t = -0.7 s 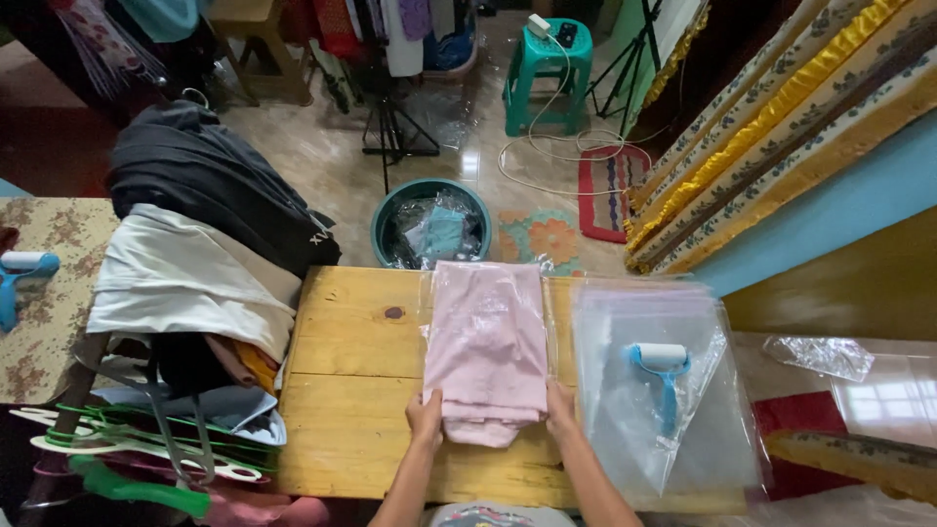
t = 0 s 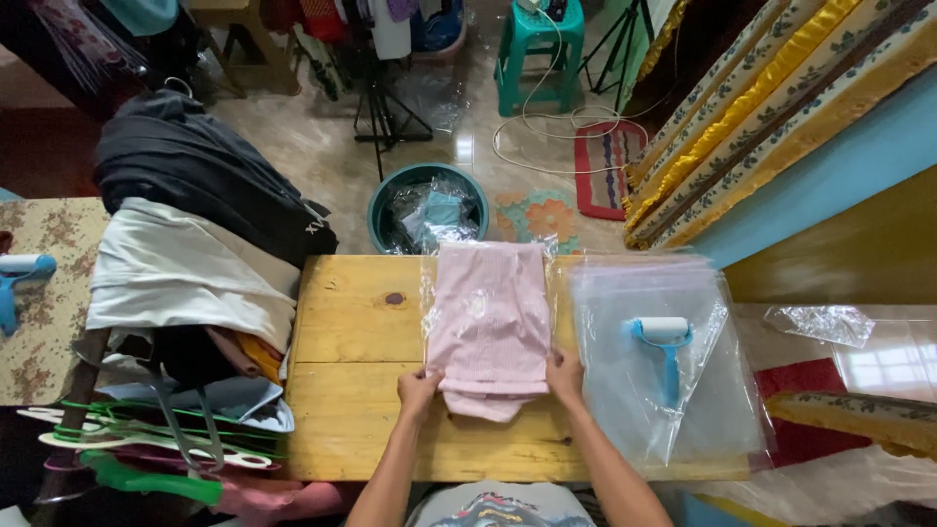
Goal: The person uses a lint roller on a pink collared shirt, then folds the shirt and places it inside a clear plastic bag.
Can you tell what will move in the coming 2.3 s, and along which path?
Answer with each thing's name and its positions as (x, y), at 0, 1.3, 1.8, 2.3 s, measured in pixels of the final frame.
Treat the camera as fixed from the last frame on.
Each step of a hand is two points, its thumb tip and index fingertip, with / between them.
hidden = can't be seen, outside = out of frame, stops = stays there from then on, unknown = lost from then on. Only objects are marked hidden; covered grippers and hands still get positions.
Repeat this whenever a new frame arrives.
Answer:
left hand: (449, 371)/(435, 369) (427, 366)/(424, 368) (429, 380)/(427, 380) (427, 403)/(423, 396)
right hand: (549, 356)/(552, 347) (567, 356)/(563, 358) (559, 371)/(563, 361) (559, 388)/(565, 376)

